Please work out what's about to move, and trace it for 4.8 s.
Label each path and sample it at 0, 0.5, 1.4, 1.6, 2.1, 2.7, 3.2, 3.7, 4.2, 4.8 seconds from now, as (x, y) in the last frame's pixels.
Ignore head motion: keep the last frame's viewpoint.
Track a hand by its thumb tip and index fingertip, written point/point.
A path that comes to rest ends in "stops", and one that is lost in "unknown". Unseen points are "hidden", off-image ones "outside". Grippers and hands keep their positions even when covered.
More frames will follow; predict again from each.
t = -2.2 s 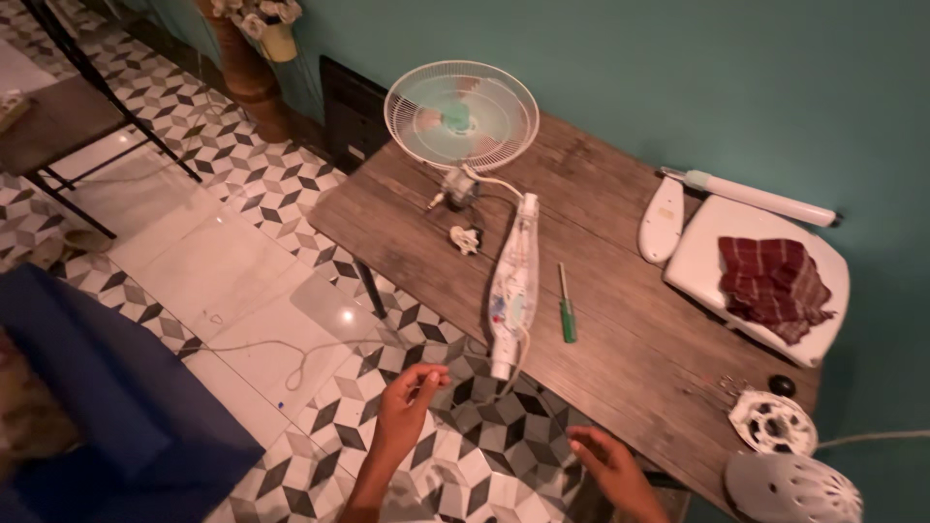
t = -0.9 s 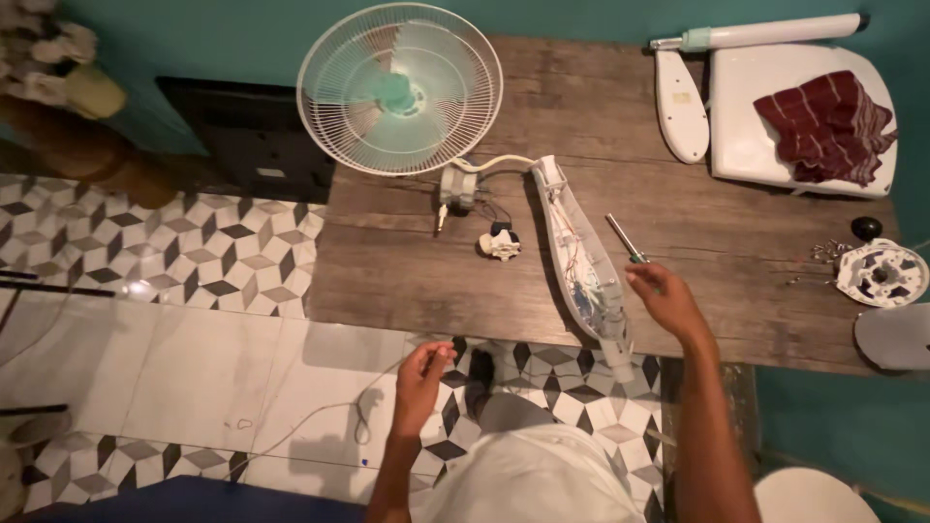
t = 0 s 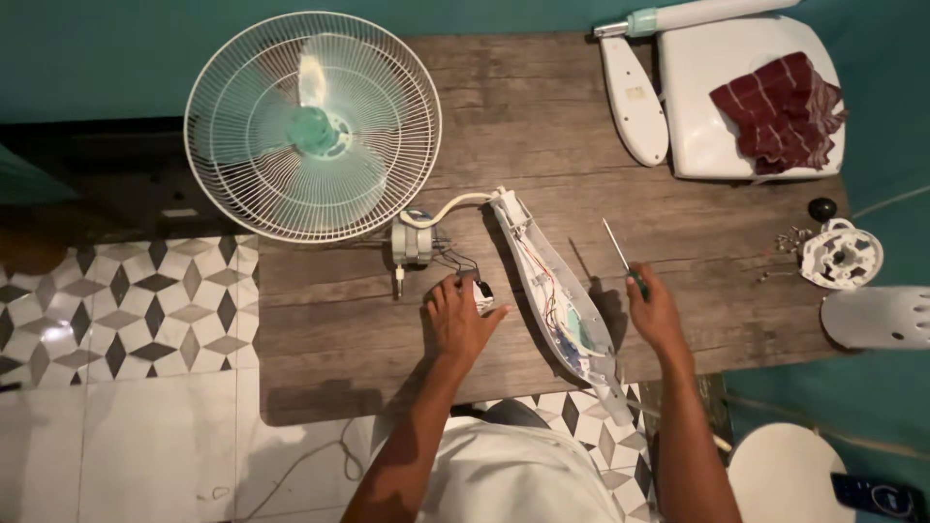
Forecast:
green-handled screwdriver: (632, 272) (564, 250) (524, 289) (523, 288) (518, 288) (515, 295) (522, 295) (527, 288) (516, 285) (519, 282)
small white fan gearbox with black capacitor: (477, 295) (467, 285) (461, 289) stops
left hand: (507, 309)/(471, 276) (477, 297)/(473, 268) (471, 303)/(467, 276) stops
right hand: (629, 281)/(630, 271) (561, 266)/(561, 247) (523, 299)/(539, 293) (521, 297)/(534, 292) (518, 299)/(529, 287) (516, 308)/(528, 298) (506, 296)/(507, 300) (522, 290)/(525, 298) (517, 291)/(532, 283) (520, 291)/(536, 278)

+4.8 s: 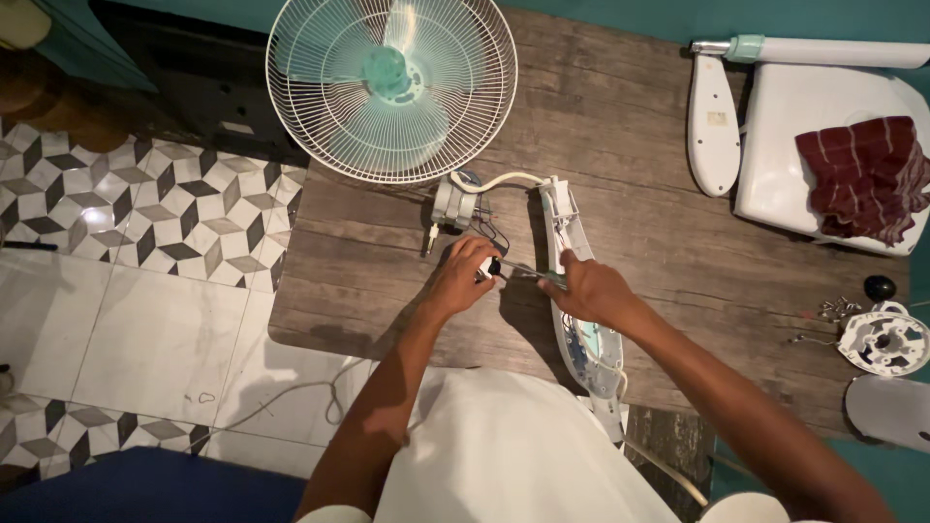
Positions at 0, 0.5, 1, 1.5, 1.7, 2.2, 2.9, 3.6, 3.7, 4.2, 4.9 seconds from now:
green-handled screwdriver: (549, 276) (546, 275) (552, 277) (555, 262) (535, 253) (509, 257) (511, 257) (514, 268) (513, 268) (524, 264) (541, 270)
small white fan gearbox with black capacitor: (488, 267) (486, 266) (487, 266) (488, 267) (487, 267) (486, 266) (487, 274) (474, 258) (473, 256) (479, 264) (479, 265)
right hand: (550, 285)/(568, 276) (548, 280)/(569, 278) (557, 288)/(559, 261) (569, 271)/(569, 253) (519, 263)/(533, 263) (495, 263)/(504, 264) (497, 260)/(504, 260) (508, 274)/(518, 273) (506, 275)/(516, 275) (523, 277)/(527, 262) (547, 283)/(552, 265)

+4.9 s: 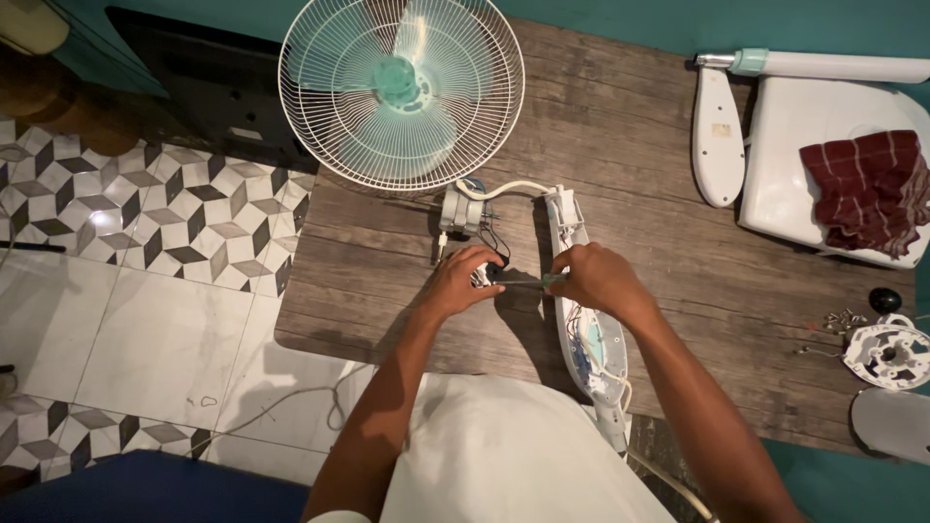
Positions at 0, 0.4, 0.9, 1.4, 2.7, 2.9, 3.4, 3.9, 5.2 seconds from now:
green-handled screwdriver: (545, 280) (547, 279) (540, 279) (544, 301) (539, 295) (539, 293) (536, 280) stops
left hand: (502, 295)/(499, 267) (501, 295)/(500, 267) (491, 296)/(500, 266) (494, 300)/(497, 269) (489, 298)/(494, 264) (501, 289)/(490, 271) (486, 263)/(481, 260) (491, 264)/(488, 260) (495, 271)/(491, 268)
right hand: (551, 294)/(556, 277) (552, 293)/(557, 277) (545, 293)/(551, 281) (535, 294)/(544, 307) (541, 301)/(552, 313) (541, 300)/(561, 312) (544, 296)/(543, 278) (540, 288)/(541, 265) (551, 278)/(541, 268)

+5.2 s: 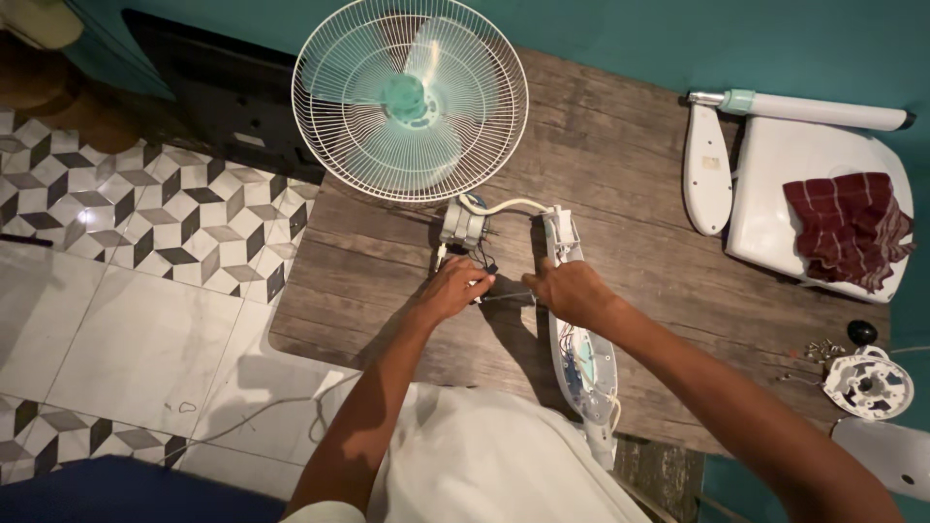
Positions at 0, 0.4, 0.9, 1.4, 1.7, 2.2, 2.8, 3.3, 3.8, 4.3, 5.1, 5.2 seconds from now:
green-handled screwdriver: (529, 295) (527, 295) (543, 289) (504, 275) (507, 276) (510, 276) (527, 289) (529, 293) (550, 243) (522, 273) (503, 313) (488, 322)
small black plastic crank piece: hidden hidden hidden hidden hidden hidden (504, 287) (497, 283) (505, 252) (481, 277) (476, 298) (475, 300)
left hand: (491, 282)/(486, 280) (487, 278)/(483, 278) (487, 274)/(485, 277) (486, 268)/(485, 274) (483, 271)/(481, 274) (489, 275)/(488, 271) (464, 282)/(484, 249) (494, 291)/(505, 268) (509, 268)/(512, 244) (485, 263)/(487, 280) (472, 296)/(475, 321) (468, 301)/(475, 324)
right hand: (546, 291)/(536, 281) (542, 300)/(528, 284) (547, 292)/(548, 274) (483, 286)/(489, 288) (489, 288)/(494, 287) (491, 285)/(496, 282) (510, 293)/(510, 291) (514, 290)/(513, 285) (524, 249)/(526, 248) (497, 276)/(504, 271) (485, 314)/(486, 305) (485, 324)/(485, 307)

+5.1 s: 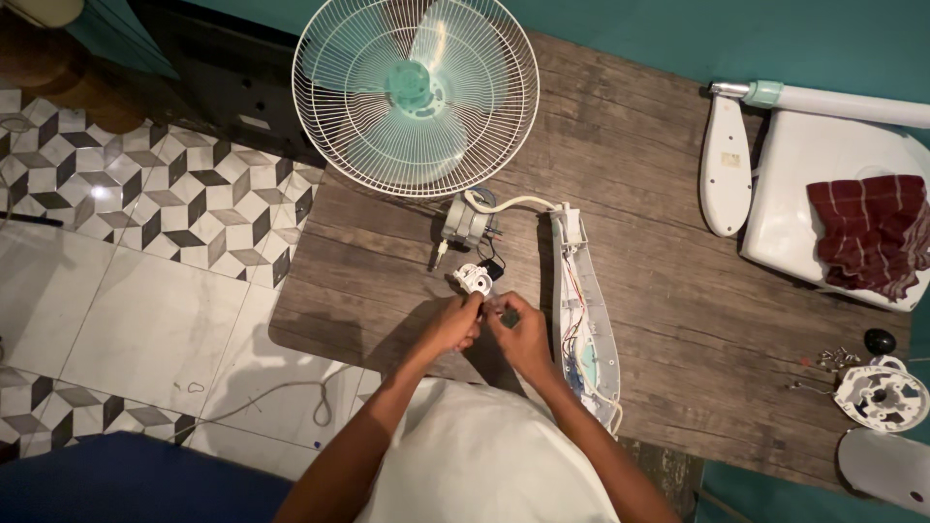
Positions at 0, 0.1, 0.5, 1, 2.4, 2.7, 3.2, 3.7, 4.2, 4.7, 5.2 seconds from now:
green-handled screwdriver: (507, 315) (492, 324) (555, 302) (560, 326) (564, 417) (598, 469) outside outside (894, 522) (880, 441) (863, 447)
small black plastic crank piece: (479, 298) (478, 300) (476, 309) hidden (491, 374) (523, 419) (637, 451) (731, 497) (782, 456) (789, 366) (819, 358)
left hand: (477, 294)/(479, 320) (472, 299)/(480, 323) (493, 310)/(496, 307) (492, 303)/(492, 305) (516, 381)/(513, 378) (561, 436)/(557, 437) (709, 496)/(700, 497) outside (885, 501)/(868, 495) (863, 375)/(856, 366) (895, 363)/(893, 349)
right hand: (489, 315)/(490, 306) (488, 326)/(489, 309) (532, 301)/(533, 297) (534, 321)/(535, 320) (547, 408)/(540, 409) (583, 447)/(579, 443) (718, 510)/(712, 503) outside (870, 498)/(860, 494) (865, 423)/(855, 421) (849, 427)/(839, 427)

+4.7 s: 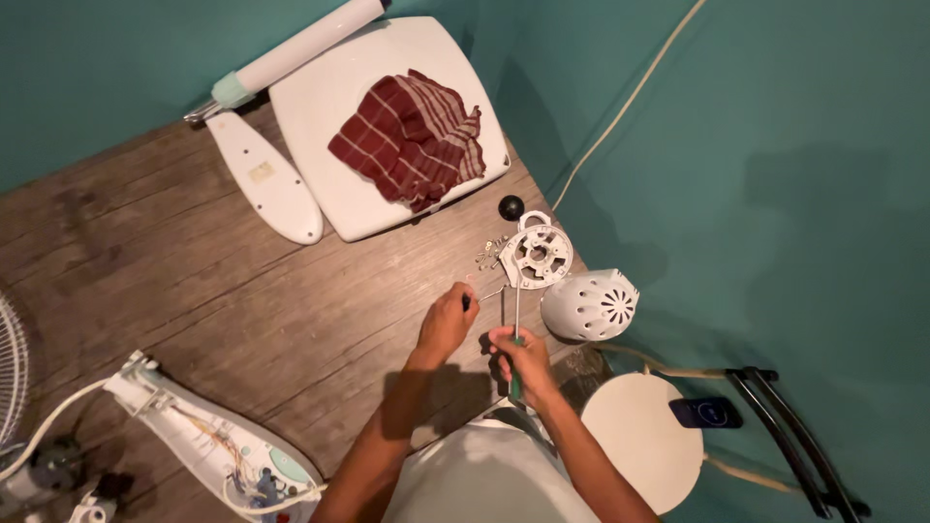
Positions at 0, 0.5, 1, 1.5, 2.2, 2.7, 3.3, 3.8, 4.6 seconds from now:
green-handled screwdriver: (516, 343) (521, 347) (519, 343) (520, 347) (505, 419) (504, 457) (435, 446) (241, 517) (130, 514)
small white fan gearbox with black capacitor: (93, 510) (93, 510) (93, 510) (93, 510) (93, 510) (93, 510) (93, 510) (96, 512) (141, 476)
small black plastic crank piece: (466, 302) (481, 276) (480, 266) (480, 256) stops
left hand: (475, 299)/(469, 294) (489, 269)/(482, 257) (497, 240)/(492, 212) (443, 305)/(443, 296) (380, 520)/(379, 500) outside outside outside outside/(45, 520)
right hand: (496, 340)/(495, 339) (502, 341)/(500, 343) (504, 338)/(501, 340) (504, 344)/(500, 347) (488, 422)/(484, 421) (486, 461)/(484, 459) (418, 452)/(417, 450) outside/(225, 522) outside/(139, 501)

